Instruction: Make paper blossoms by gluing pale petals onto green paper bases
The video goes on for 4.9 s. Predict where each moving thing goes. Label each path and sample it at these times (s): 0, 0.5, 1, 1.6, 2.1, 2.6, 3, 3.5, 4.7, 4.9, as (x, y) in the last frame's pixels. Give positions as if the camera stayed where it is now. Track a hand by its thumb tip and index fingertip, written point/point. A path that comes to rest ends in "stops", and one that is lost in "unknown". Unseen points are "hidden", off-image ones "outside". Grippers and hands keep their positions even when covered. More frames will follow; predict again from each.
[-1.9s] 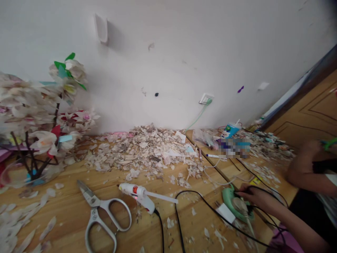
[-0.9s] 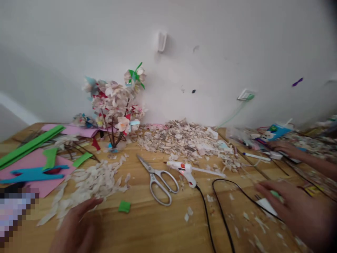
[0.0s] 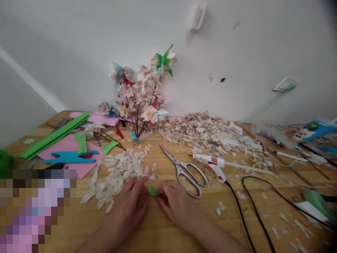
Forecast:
small green paper piece: (153, 190) (154, 195) (151, 193) (153, 193) (152, 191) (151, 194) (153, 194) (154, 193) (105, 166) (94, 163)
left hand: (143, 197)/(150, 178) (144, 197)/(149, 178) (144, 196)/(148, 175) (140, 203)/(153, 187) (136, 209)/(147, 181) (135, 209)/(146, 183) (136, 212)/(152, 186) (139, 215)/(148, 183) (109, 173)/(93, 165) (99, 166)/(79, 165)
right hand: (160, 197)/(156, 195) (159, 200)/(156, 191) (159, 194)/(156, 185) (158, 194)/(155, 183) (157, 195)/(155, 197) (157, 196)/(158, 190) (159, 194)/(157, 190) (161, 196)/(156, 189) (165, 195)/(162, 187) (162, 192)/(157, 189)

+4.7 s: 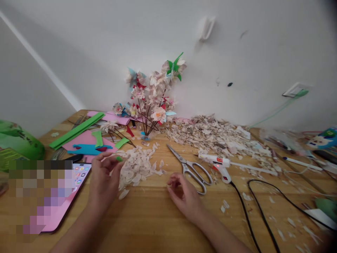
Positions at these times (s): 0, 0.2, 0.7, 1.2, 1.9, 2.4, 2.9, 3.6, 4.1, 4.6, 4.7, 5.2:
small green paper piece: (119, 159) (108, 155) (107, 155) (132, 168) (134, 168) (163, 200) (135, 172) (143, 178) (158, 196) (148, 180) (149, 181) (166, 199)
pale petal: hidden hidden hidden hidden hidden hidden hidden hidden hidden (160, 178) (161, 178) (173, 182)
left hand: (124, 163)/(112, 155) (116, 157)/(101, 154) (115, 157)/(103, 153) (134, 167)/(129, 160) (137, 169)/(130, 158) (165, 204)/(162, 190) (141, 172)/(132, 166) (147, 178)/(139, 168) (156, 198)/(157, 182) (150, 182)/(145, 171) (151, 182)/(146, 172) (165, 207)/(170, 194)
right hand: (171, 188)/(170, 180) (169, 185)/(165, 182) (128, 178)/(126, 160) (162, 168)/(159, 157) (161, 182)/(155, 166) (180, 178)/(177, 175) (156, 181)/(153, 170) (161, 171)/(159, 172) (160, 173)/(160, 165) (160, 177)/(162, 164) (162, 178)/(161, 166) (172, 184)/(169, 172)

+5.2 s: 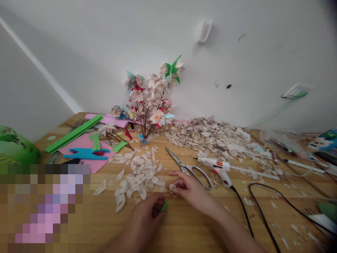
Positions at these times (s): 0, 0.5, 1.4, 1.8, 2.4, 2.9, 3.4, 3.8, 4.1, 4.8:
small green paper piece: (165, 206) (196, 206) stops
white hot glue gun: (217, 166) (217, 166) (217, 166) (217, 166) (217, 166) (224, 162) (181, 189) (178, 191) (177, 191) (176, 189)
pale petal: (172, 187) (165, 192) (158, 183) (156, 183) (154, 182) (152, 182) (147, 176) stops
left hand: (163, 213)/(169, 200) (165, 199)/(166, 187) (159, 189)/(148, 180) (159, 189)/(146, 180) (155, 186)/(143, 177) (150, 181)/(137, 174) (144, 176)/(132, 171) stops
right hand: (171, 189)/(168, 177) (170, 202)/(159, 181) (160, 194)/(162, 180) (170, 194)/(170, 181) (221, 178)/(225, 172) (211, 168)/(210, 165) (175, 193)/(179, 195) (172, 195)/(174, 195) stops

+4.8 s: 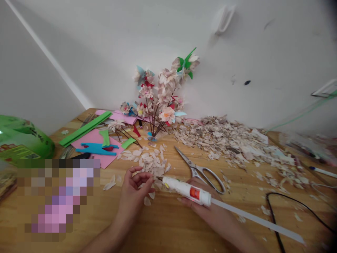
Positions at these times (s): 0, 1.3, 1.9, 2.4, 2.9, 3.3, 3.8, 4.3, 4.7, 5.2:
small green paper piece: (206, 209) (206, 209) (206, 209) (206, 209) (206, 209) (206, 209) (197, 206) (180, 185) (178, 192) (175, 198)
white hot glue gun: (188, 191) (188, 192) (194, 188) (235, 171) stops
pale petal: (156, 174) (156, 174) (157, 176) (156, 176) (157, 176) (158, 179) (159, 179) (163, 181) (173, 187) (172, 190)
left hand: (154, 176)/(141, 169) (155, 176)/(141, 169) (155, 177)/(141, 170) (152, 178)/(144, 171) (154, 178)/(145, 171) (157, 181)/(146, 173) (159, 180)/(147, 173) (165, 179)/(152, 171) (174, 183)/(162, 170) (170, 188)/(161, 172)
right hand: (181, 195)/(186, 198) (181, 197)/(188, 201) (188, 193)/(191, 195) (226, 176)/(223, 172) (246, 198)/(249, 200) (215, 203)/(205, 204) (203, 209)/(199, 211) (178, 191)/(180, 189) (180, 191)/(179, 190) (183, 195)/(178, 198)

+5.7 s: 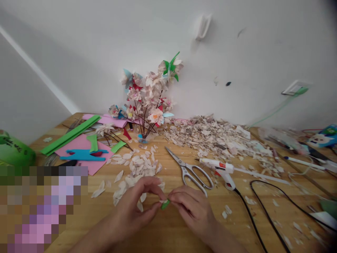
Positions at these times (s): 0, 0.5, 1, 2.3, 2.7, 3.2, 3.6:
small green paper piece: (165, 204) (165, 204) (167, 195) (167, 199) (166, 199) (166, 200) (163, 201)
pale petal: (163, 201) (165, 200) (166, 193) (165, 194) (165, 194) (165, 195) (161, 197)
left hand: (159, 202)/(161, 184) (159, 204)/(160, 174) (165, 200)/(158, 172) (169, 202)/(158, 171) (169, 200)/(160, 177) (168, 200)/(162, 183) (171, 213)/(162, 177)
right hand: (176, 199)/(167, 203) (175, 198)/(170, 203) (170, 197)/(171, 201) (165, 211)/(169, 209) (165, 211)/(172, 209) (164, 211)/(170, 208) (161, 215)/(161, 209)

